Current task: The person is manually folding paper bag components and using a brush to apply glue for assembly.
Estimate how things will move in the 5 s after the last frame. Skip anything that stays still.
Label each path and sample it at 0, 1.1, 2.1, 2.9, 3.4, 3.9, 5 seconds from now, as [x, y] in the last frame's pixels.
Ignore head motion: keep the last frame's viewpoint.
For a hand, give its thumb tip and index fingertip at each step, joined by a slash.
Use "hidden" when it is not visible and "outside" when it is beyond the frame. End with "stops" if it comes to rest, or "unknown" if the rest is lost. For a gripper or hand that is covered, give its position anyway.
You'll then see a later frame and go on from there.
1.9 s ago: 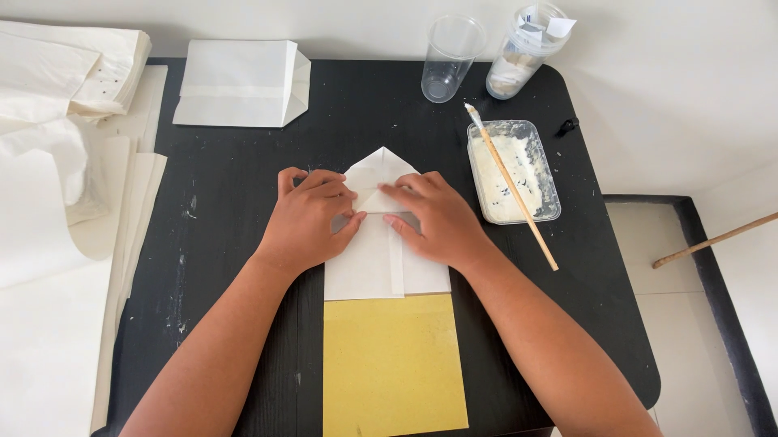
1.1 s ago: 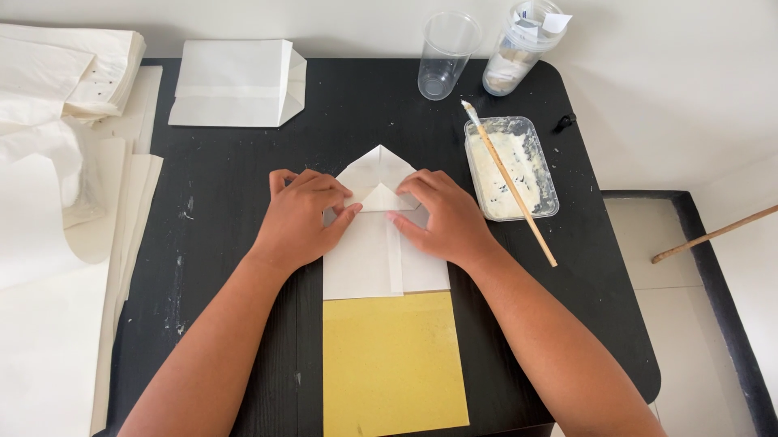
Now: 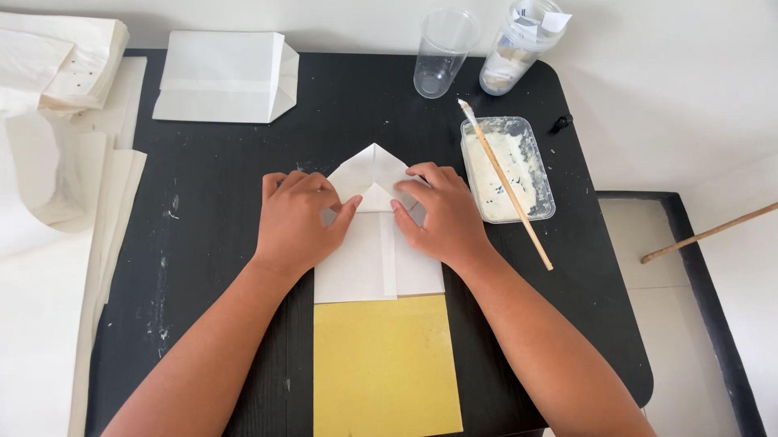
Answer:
white folded paper bag: [378, 232] [378, 231] [377, 230] [380, 233] [379, 234] [381, 233] [393, 238]
left hand: [354, 202]/[342, 212] [364, 218]/[367, 196] [348, 209]/[361, 195] [373, 232]/[366, 208] [368, 226]/[358, 214] [369, 218]/[371, 215] [380, 235]/[382, 228]
right hand: [397, 206]/[395, 191] [390, 215]/[382, 196] [388, 214]/[377, 187] [393, 209]/[398, 211] [395, 210]/[396, 209] [393, 206]/[395, 203] [510, 196]/[517, 159]

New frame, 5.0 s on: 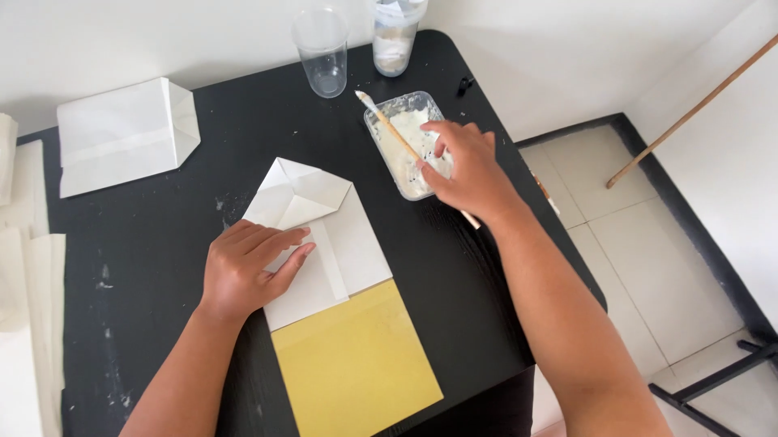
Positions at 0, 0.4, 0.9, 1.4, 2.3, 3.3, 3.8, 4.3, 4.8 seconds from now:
white folded paper bag: [320, 243] [319, 242] [319, 240] [318, 239] [318, 240] [317, 241] [317, 239] [328, 260] [321, 256]
wooden-handled glue brush: [417, 159] [435, 153] [506, 109] [512, 104] [503, 93] [513, 98] [548, 106] [477, 169] [378, 129]
left hand: [306, 244]/[305, 237] [303, 241]/[308, 234] [306, 240]/[313, 230] [307, 240]/[315, 225] [306, 241]/[311, 217] [307, 241]/[311, 216] [284, 213]/[274, 191] [298, 232]/[286, 209] [329, 248]/[314, 204]
right hand: [425, 169]/[420, 133] [451, 157]/[419, 155] [489, 127]/[468, 128] [454, 130]/[449, 132] [449, 132]/[449, 140] [447, 130]/[445, 144] [463, 128]/[463, 130] [404, 188]/[406, 179] [331, 136]/[328, 135]

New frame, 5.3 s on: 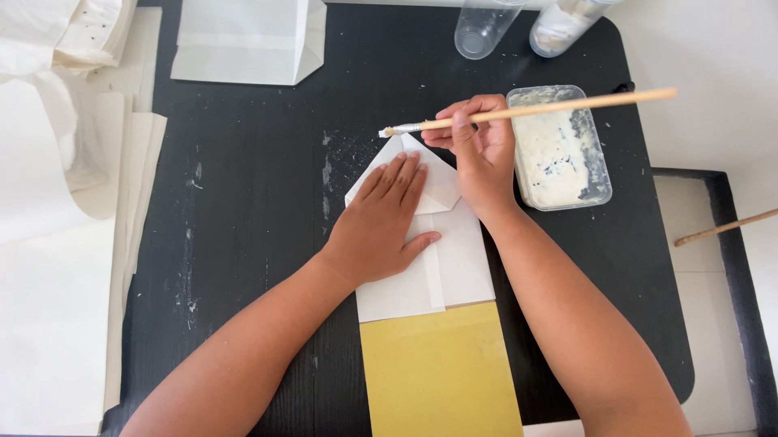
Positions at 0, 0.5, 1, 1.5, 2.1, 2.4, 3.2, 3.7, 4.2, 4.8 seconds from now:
wooden-handled glue brush: [526, 112] [518, 113] [523, 124] [528, 134] [521, 133] [528, 139] [538, 129] [537, 119] [535, 131] [530, 130]
right hand: [463, 110]/[467, 111] [438, 129]/[453, 121] [437, 133]/[450, 126] [439, 136]/[450, 129] [432, 139]/[440, 131] [438, 140]/[452, 128] [451, 130]/[462, 119] [451, 122]/[461, 119] [449, 127]/[461, 119] [443, 135]/[455, 121]

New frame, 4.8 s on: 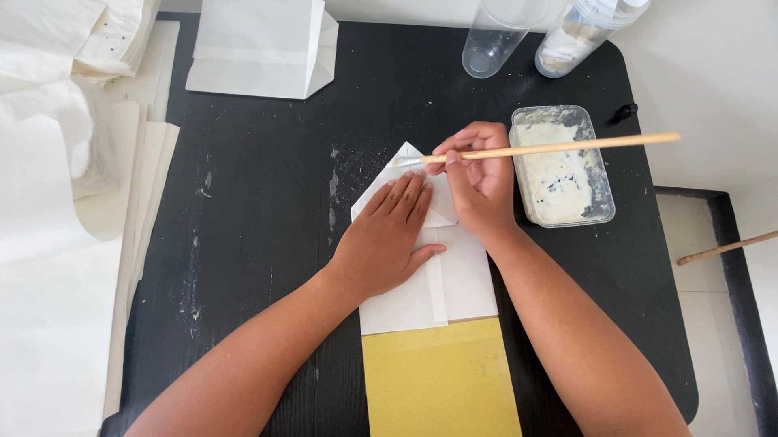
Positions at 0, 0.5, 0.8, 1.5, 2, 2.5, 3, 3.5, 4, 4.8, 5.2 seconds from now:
wooden-handled glue brush: [535, 149] [526, 150] [544, 148] [544, 154] [561, 158] [553, 174] [532, 170] [567, 165] [589, 157] [547, 141] [542, 154]
right hand: [450, 151]/[461, 138] [440, 155]/[450, 146] [457, 142]/[466, 134] [462, 156]/[473, 137] [470, 160]/[479, 143] [466, 164]/[472, 144] [455, 168]/[459, 139] [472, 170]/[482, 142] [487, 165]/[500, 140] [464, 134]/[470, 137] [457, 153]/[473, 136]

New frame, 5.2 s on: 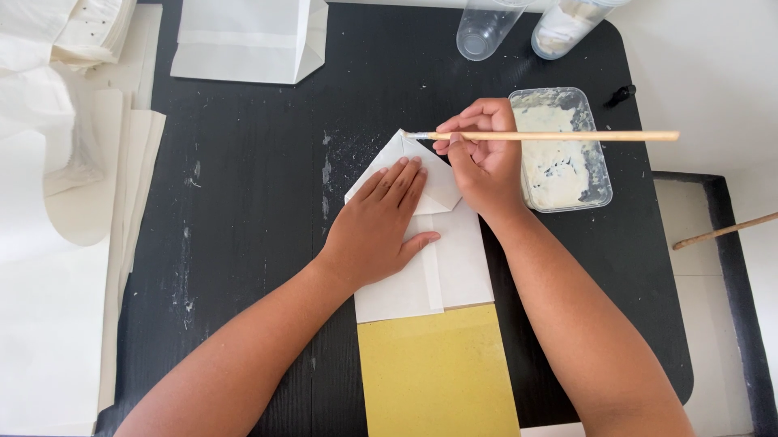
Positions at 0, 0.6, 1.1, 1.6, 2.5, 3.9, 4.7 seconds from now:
wooden-handled glue brush: [540, 136] [546, 153] [576, 150] [515, 126] [532, 126] [543, 153] [567, 156]
right hand: [452, 136]/[469, 118] [456, 143]/[469, 126] [478, 150]/[484, 135] [429, 133]/[430, 137] [446, 126]/[451, 121] [454, 141]/[466, 125] [475, 116]/[459, 120]

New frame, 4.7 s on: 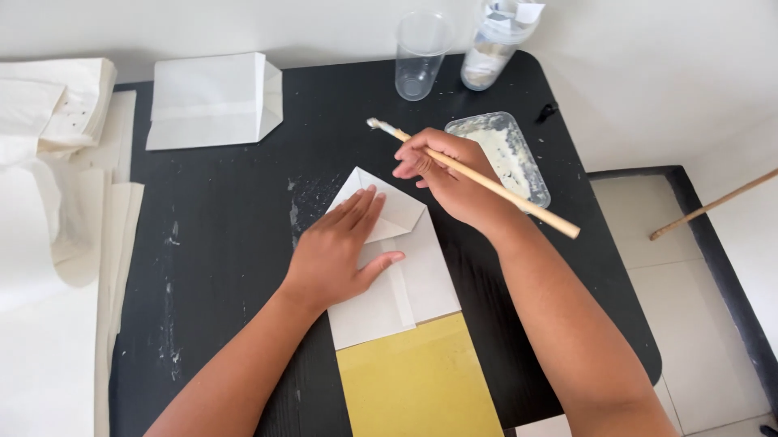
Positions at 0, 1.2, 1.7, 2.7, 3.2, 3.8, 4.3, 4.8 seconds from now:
white folded paper bag: [384, 261] [390, 262] [384, 259] [356, 259] [358, 279] [364, 281] [366, 282] [371, 288]
wooden-handled glue brush: [469, 174] [512, 174] [489, 177] stops
left hand: [402, 257]/[382, 198] [375, 229]/[379, 209] [361, 228]/[327, 189] [339, 218]/[302, 162] [336, 219]/[332, 172] [338, 220]/[345, 181] [354, 244]/[345, 191] [360, 246]/[355, 199]
right hand: [405, 150]/[396, 155] [492, 167]/[487, 160] [445, 179]/[457, 174] [352, 222]/[375, 180] [353, 244]/[368, 182] [367, 239]/[371, 174] [367, 230]/[371, 171] [366, 237]/[365, 174]

